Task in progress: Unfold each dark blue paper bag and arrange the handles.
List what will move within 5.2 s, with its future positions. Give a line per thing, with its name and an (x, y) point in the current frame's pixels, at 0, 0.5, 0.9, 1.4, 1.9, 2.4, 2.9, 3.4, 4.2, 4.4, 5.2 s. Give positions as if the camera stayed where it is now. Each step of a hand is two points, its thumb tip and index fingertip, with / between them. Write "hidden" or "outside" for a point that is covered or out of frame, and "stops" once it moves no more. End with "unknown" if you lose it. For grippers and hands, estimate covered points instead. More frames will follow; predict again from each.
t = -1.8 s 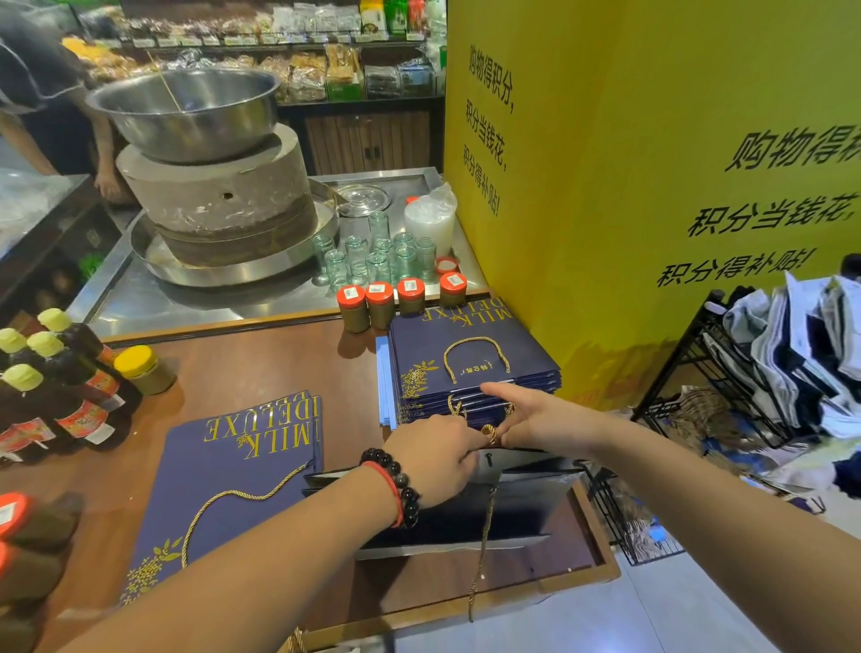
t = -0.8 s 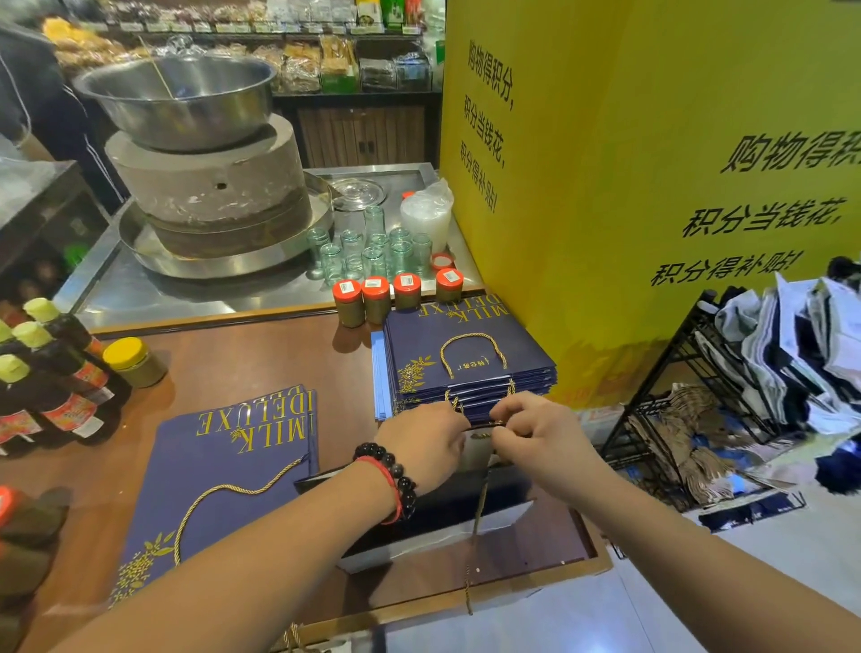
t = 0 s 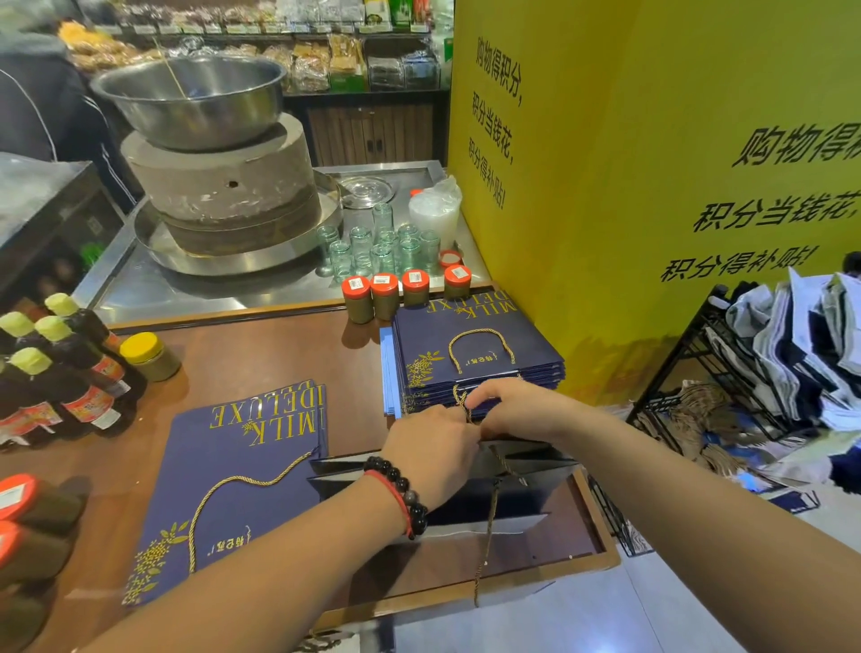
dark blue paper bag with gold rope handles: (451, 495) (452, 497) (461, 481) (435, 484) (447, 489) (442, 493) (440, 489) (436, 496) stops
left hand: (482, 429)/(473, 427) (483, 427)/(477, 425) (408, 446)/(395, 448) (385, 446)/(386, 445) (385, 459)/(384, 457) (374, 453)/(370, 450) (375, 448)/(368, 449) (382, 451)/(378, 449) (383, 454)/(382, 448) (381, 452)/(379, 449) (382, 456)/(380, 456)
right hand: (474, 432)/(464, 412) (517, 380)/(518, 370) (520, 362)/(515, 359) (478, 481)/(467, 475) (466, 491)/(474, 489) (539, 584)/(534, 602) outside (439, 540)/(430, 525) (385, 486)/(390, 483) (378, 492)/(382, 491) (380, 485)/(382, 476)

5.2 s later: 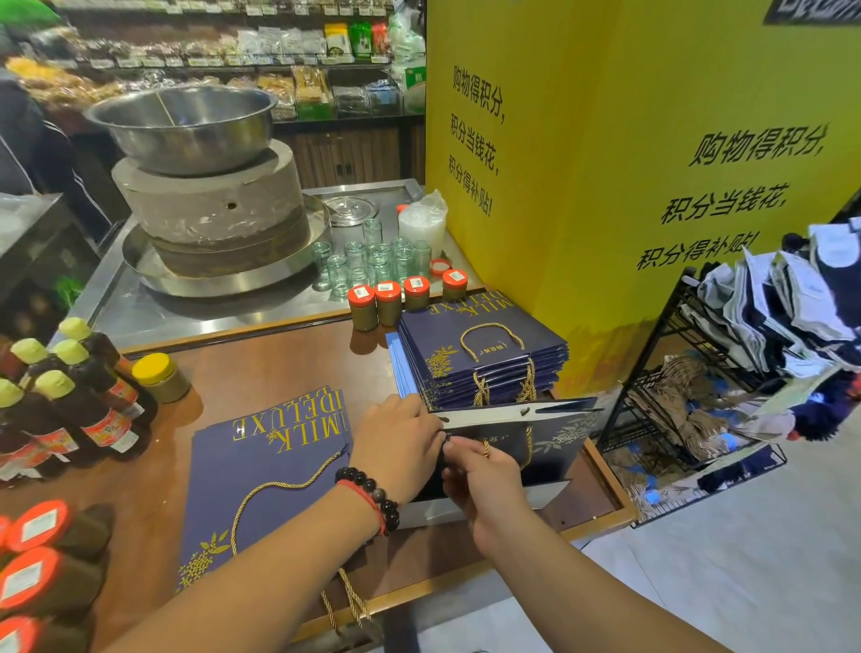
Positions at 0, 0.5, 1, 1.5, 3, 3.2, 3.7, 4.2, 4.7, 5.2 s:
dark blue paper bag with gold rope handles: (498, 455) (498, 453) (496, 456) (496, 457) (490, 471) (486, 463) (500, 457) (494, 455) (483, 449) (484, 473)
left hand: (445, 421)/(438, 425) (437, 444)/(430, 449) (444, 433)/(436, 436) (454, 427)/(442, 418) (446, 472)/(443, 462) (439, 457)/(441, 443) (440, 444)/(438, 441) (434, 439)/(433, 405) (442, 431)/(441, 435) (453, 548)/(461, 523)
right hand: (444, 449)/(444, 442) (446, 452)/(457, 444) (465, 466)/(464, 444) (465, 478)/(456, 458) (516, 374)/(508, 386) (508, 425)/(499, 426) (417, 525)/(413, 531) (450, 533)/(457, 526) (537, 418)/(518, 393) (547, 512)/(538, 507)

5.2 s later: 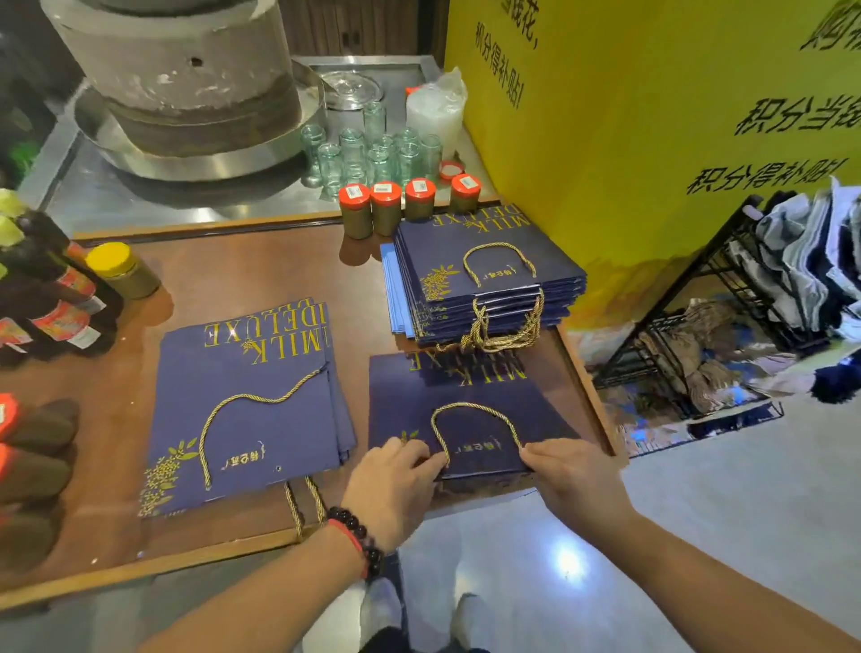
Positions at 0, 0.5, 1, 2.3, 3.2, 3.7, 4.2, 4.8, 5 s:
dark blue paper bag with gold rope handles: (471, 415) (458, 422) (456, 421) (507, 451) (515, 310) (497, 277) (483, 270) (483, 262) (486, 256)
left hand: (427, 489)/(439, 464) (452, 574)/(444, 514) (425, 552)/(443, 493) (430, 536)/(436, 541) (453, 352)/(457, 356) (454, 303)/(443, 309) (452, 289)/(440, 301) (447, 281)/(417, 273) (452, 287)/(434, 280)
right hand: (535, 463)/(525, 455) (499, 544)/(487, 495) (537, 550)/(505, 491) (625, 478)/(622, 490) (619, 323)/(617, 330) (586, 276)/(584, 278) (564, 268)/(564, 268) (557, 264)/(561, 257) (537, 267)/(533, 253)

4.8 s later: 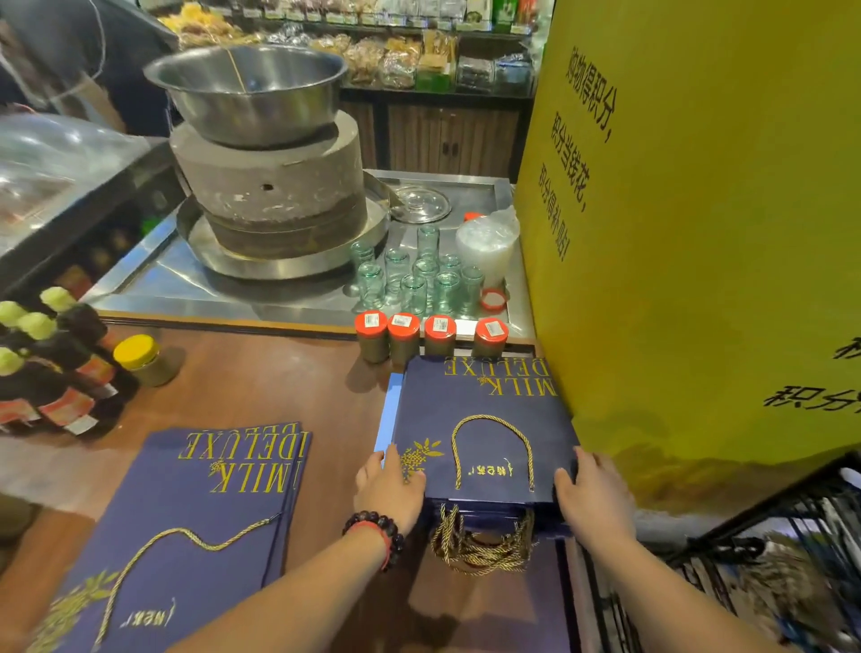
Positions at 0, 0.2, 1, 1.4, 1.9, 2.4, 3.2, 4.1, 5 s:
dark blue paper bag with gold rope handles: (182, 539) (182, 539) (182, 539) (194, 541) (179, 556) (194, 558) outside outside outside
left hand: (417, 466)/(391, 441) (414, 482)/(403, 461) (170, 574)/(172, 548) outside/(60, 630) outside/(34, 624) (25, 624)/(34, 595) outside/(253, 636) outside/(314, 638) (297, 618)/(394, 623)
right hand: (562, 470)/(575, 456) (530, 474)/(534, 450) (265, 580)/(274, 557) (205, 649)/(233, 622) (203, 635)/(244, 614) (248, 619)/(226, 636) (303, 652)/(248, 623) (494, 616)/(496, 615) (614, 644)/(621, 651)

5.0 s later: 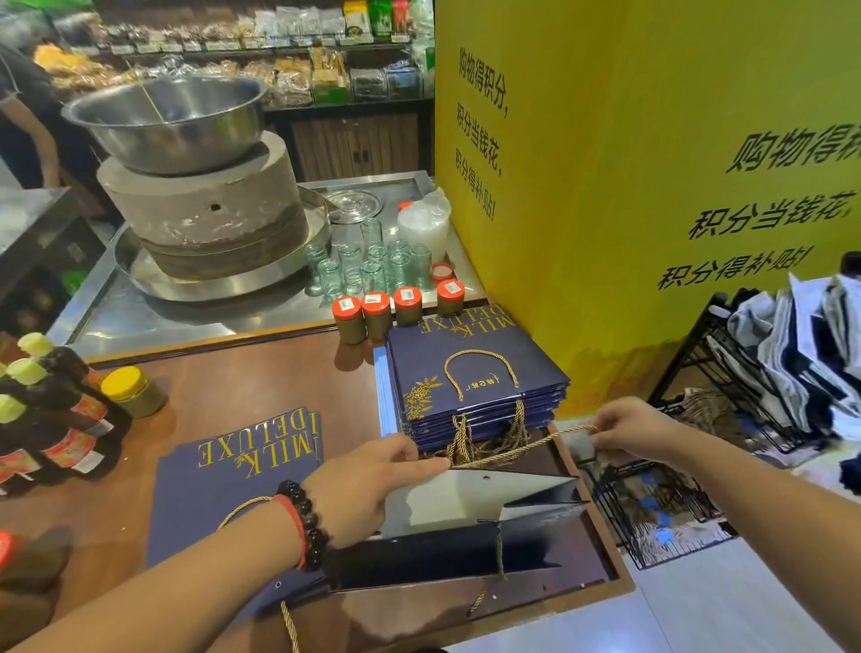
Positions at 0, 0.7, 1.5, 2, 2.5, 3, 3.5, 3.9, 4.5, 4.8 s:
dark blue paper bag with gold rope handles: (451, 528) (455, 528) (459, 535) (455, 537) (442, 547) (442, 549) (442, 549) (441, 547) (434, 537) (433, 533)
left hand: (383, 480)/(455, 451) (489, 461)/(480, 465) (484, 457)/(481, 456) (478, 460)/(480, 461) (464, 462)/(470, 469) (470, 459)/(468, 460) (472, 464)/(467, 455) (471, 460)/(466, 453) (457, 436)/(456, 447) (445, 429)/(445, 438)
right hand: (597, 445)/(602, 447) (486, 454)/(479, 440) (490, 450)/(467, 438) (480, 467)/(499, 473) (479, 460)/(490, 473) (474, 458)/(479, 472) (478, 464)/(477, 475) (479, 470)/(481, 483) (494, 471)/(501, 494) (496, 469)/(494, 488)

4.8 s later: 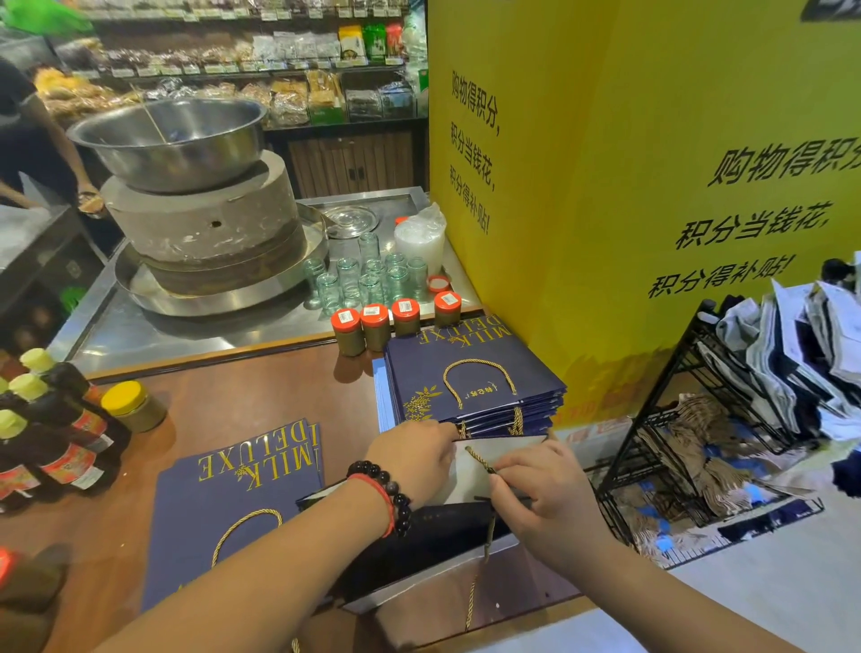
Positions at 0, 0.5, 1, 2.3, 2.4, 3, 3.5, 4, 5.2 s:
dark blue paper bag with gold rope handles: (437, 536) (438, 518) (434, 509) stops
left hand: (447, 434)/(447, 444) (398, 516)/(385, 506) (377, 497)/(375, 491) (382, 499)/(376, 496) (383, 496)/(377, 495) (380, 503)/(378, 508) (382, 505)/(382, 509) stops
right hand: (497, 471)/(496, 490) (483, 450)/(488, 462) (496, 491)/(494, 480) (538, 645)/(536, 649) (509, 609)/(501, 614) (407, 521)/(411, 511) (408, 518)/(407, 509) (407, 523)/(407, 513) (401, 527)/(404, 519)

